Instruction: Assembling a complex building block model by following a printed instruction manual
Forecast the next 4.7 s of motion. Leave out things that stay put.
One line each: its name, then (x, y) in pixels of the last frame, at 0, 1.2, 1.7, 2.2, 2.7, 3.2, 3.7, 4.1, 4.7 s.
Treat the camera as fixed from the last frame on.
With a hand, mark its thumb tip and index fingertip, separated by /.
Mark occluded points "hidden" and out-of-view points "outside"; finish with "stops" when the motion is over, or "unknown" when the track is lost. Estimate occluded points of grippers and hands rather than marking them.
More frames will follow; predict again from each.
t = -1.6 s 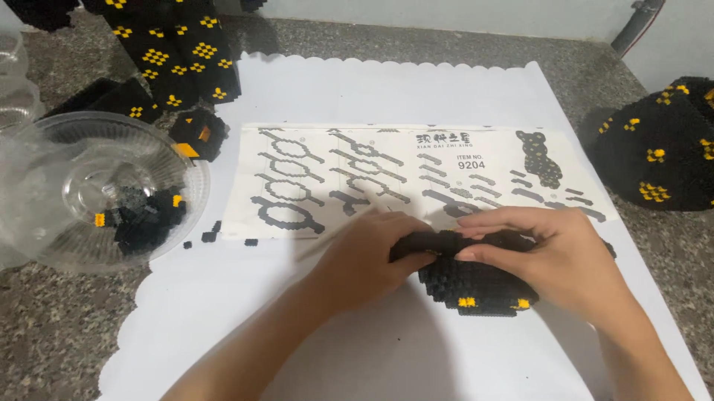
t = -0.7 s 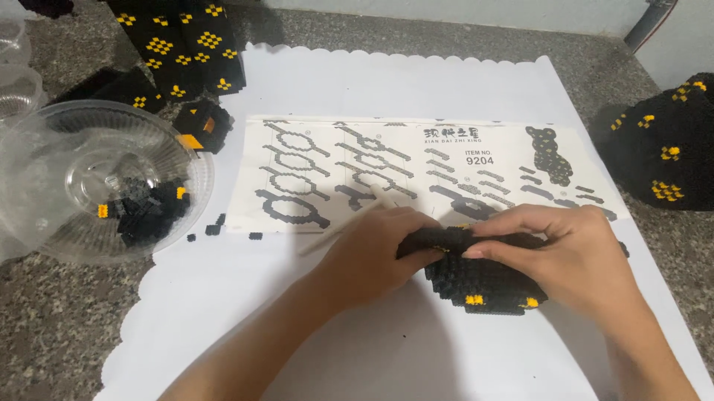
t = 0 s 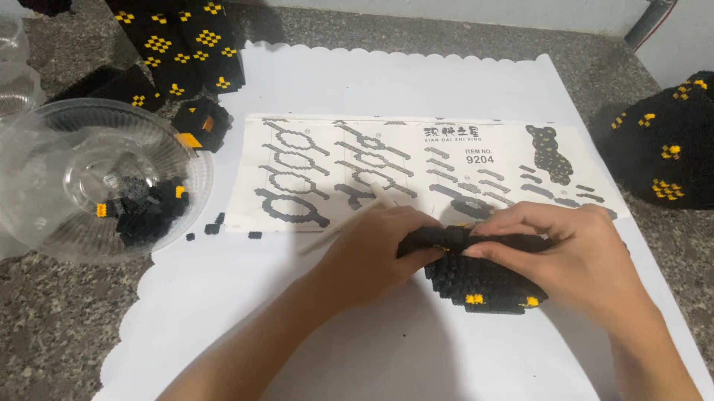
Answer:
small white plastic hammer: (353, 217) (353, 217) (353, 217) (353, 217) (362, 214) (370, 211) (463, 215) (453, 214) (468, 213)
black and yellow block section with two side arms: (485, 265) (483, 266) (483, 267) (482, 268) (482, 268) (494, 267) (497, 267) (496, 267) (504, 268)
left hand: (436, 250)/(439, 240) (436, 251)/(441, 238) (437, 251)/(441, 238) (438, 251)/(442, 235) (386, 262)/(415, 206) (343, 211)/(337, 221) (429, 226)/(452, 217) (417, 227)/(445, 219) (424, 233)/(454, 208)
right hand: (473, 250)/(481, 240) (476, 255)/(476, 238) (478, 254)/(477, 256) (476, 256)/(466, 247) (474, 255)/(467, 227) (474, 259)/(466, 201) (474, 258)/(469, 184) (472, 257)/(467, 188) (550, 176)/(547, 159)

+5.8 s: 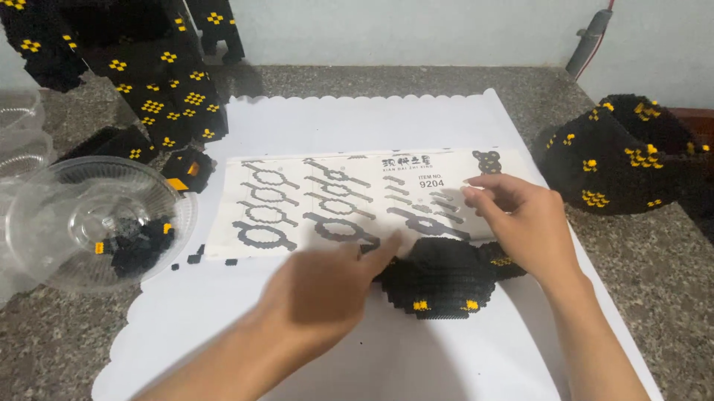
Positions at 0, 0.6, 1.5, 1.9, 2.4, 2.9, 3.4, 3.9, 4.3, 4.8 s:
small white plastic hammer: (389, 243) (369, 230) (375, 217) (338, 213) (346, 199) (359, 230) (354, 229) (367, 228) hidden hidden
left hand: (342, 279)/(394, 233) (351, 236)/(364, 236) (358, 227)/(388, 210) (331, 241)/(340, 233) (351, 199)/(354, 197) (337, 223)/(345, 232) (340, 220)/(346, 221) (360, 219)/(348, 239) (372, 244)/(374, 247) (373, 241)/(369, 252)
right hand: (469, 192)/(467, 187) (403, 280)/(401, 236) (402, 300)/(399, 242) (401, 301)/(403, 242) (403, 302)/(403, 239) (403, 301)/(401, 236) stops

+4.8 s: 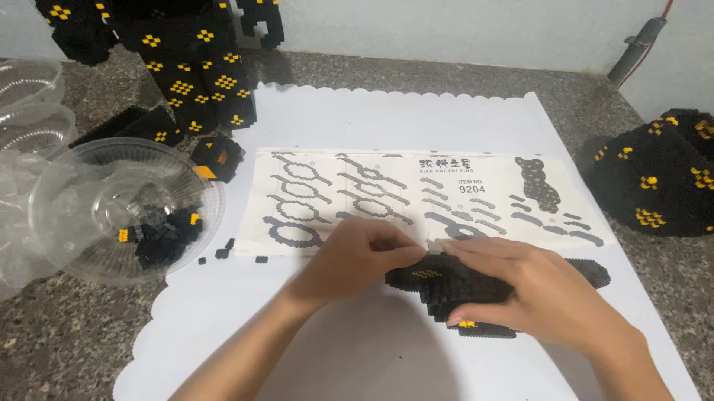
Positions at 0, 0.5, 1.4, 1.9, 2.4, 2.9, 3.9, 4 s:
small black brick: (261, 260) (261, 260) (260, 261) hidden hidden hidden (495, 215) (494, 215)
left hand: (419, 254)/(414, 264) (411, 231)/(374, 259) (244, 274)/(258, 263) (286, 219)/(282, 231) (415, 236)/(417, 232) (443, 266)/(433, 263) (322, 164)/(327, 167) (328, 166)/(332, 171)
right hand: (449, 323)/(442, 247) (448, 322)/(440, 247) (448, 320)/(440, 248) (449, 321)/(440, 249) (456, 292)/(454, 230) (459, 271)/(448, 262) (501, 220)/(502, 211) (502, 222)/(500, 211)

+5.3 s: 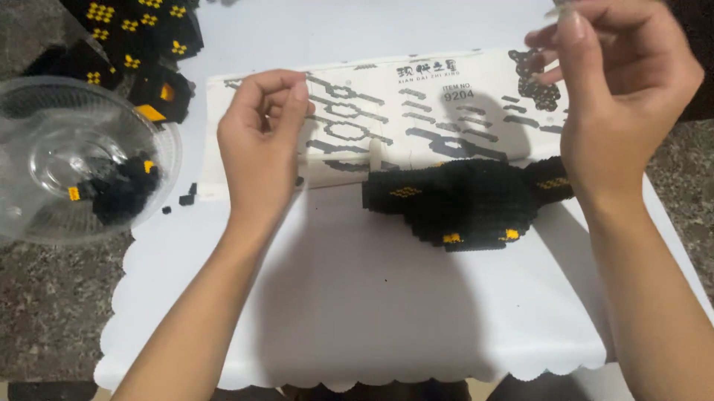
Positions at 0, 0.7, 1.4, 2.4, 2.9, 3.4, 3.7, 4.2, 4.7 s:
small black brick: (561, 9) (513, 45) (498, 56) (491, 61) (487, 65) (531, 34) (515, 45) (410, 123) (433, 139)
left hand: (302, 88)/(305, 84) (265, 59)/(275, 66) (245, 1)/(252, 9) outside (262, 42)/(257, 15) (311, 94)/(324, 91) (355, 114)/(359, 132) (338, 104)/(341, 111) (399, 161)/(398, 152)
right hand: (573, 11)/(571, 21) (511, 48)/(519, 44) (497, 64)/(501, 55) (490, 69)/(495, 62) (485, 74)/(488, 65) (528, 43)/(537, 27) (511, 53)/(520, 37) (414, 136)/(410, 115) (447, 154)/(430, 142)

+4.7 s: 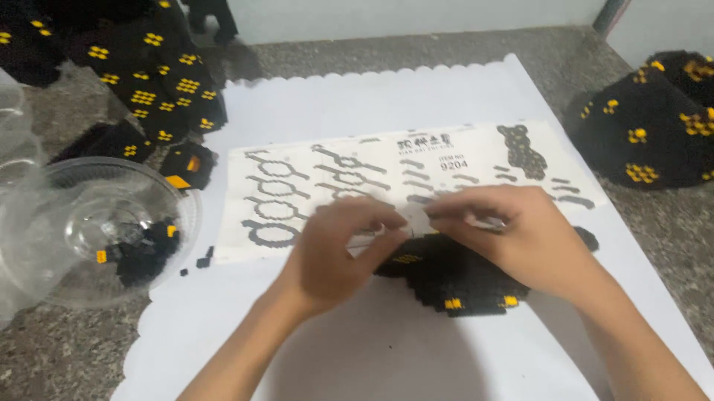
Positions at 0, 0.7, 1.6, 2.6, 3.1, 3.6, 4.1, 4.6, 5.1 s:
small black brick: (432, 211) (454, 249) (449, 253) (448, 251) (446, 251) (441, 251) (442, 250) (440, 251) hidden
left hand: (401, 233)/(400, 225) (412, 262)/(413, 242) (409, 250)/(404, 250) stops
right hand: (445, 225)/(429, 213) (461, 257)/(458, 250) (451, 261)/(452, 254) (450, 259)/(458, 251) (454, 260)/(454, 248) (449, 261)/(450, 248) (450, 260)/(450, 248) (450, 265)/(445, 252) (453, 267)/(449, 240)

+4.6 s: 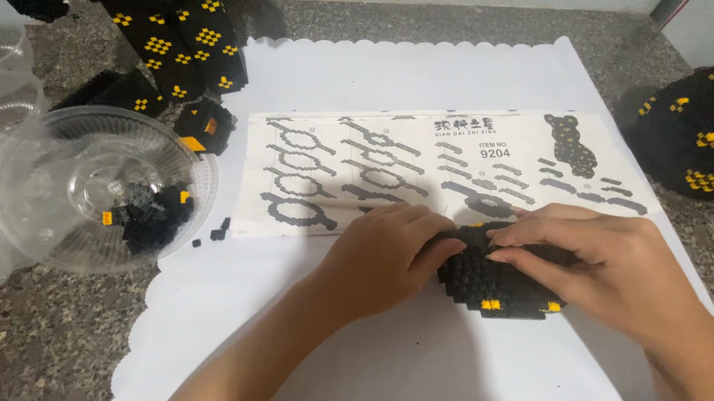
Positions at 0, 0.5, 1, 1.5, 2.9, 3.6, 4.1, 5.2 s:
small white plastic hammer: hidden hidden (407, 208) (411, 193) (475, 201) (501, 223) (498, 232) (460, 234)
black and yellow block section with two side arms: (507, 272) (507, 272) (512, 269) (512, 270) (515, 267) (520, 269) (528, 270) (527, 278)
left hand: (452, 247)/(443, 243) (453, 247)/(445, 242) (401, 222)/(397, 198) (394, 188)/(401, 197) (448, 212)/(467, 201) (458, 235)/(501, 219) (471, 266)/(506, 229) (430, 250)/(443, 234)
right hand: (501, 264)/(496, 250) (501, 266)/(499, 236) (521, 249)/(520, 201) (534, 222)/(519, 214) (498, 265)/(489, 201) (497, 277)/(481, 227) (507, 280)/(478, 222) (582, 164)/(572, 167)

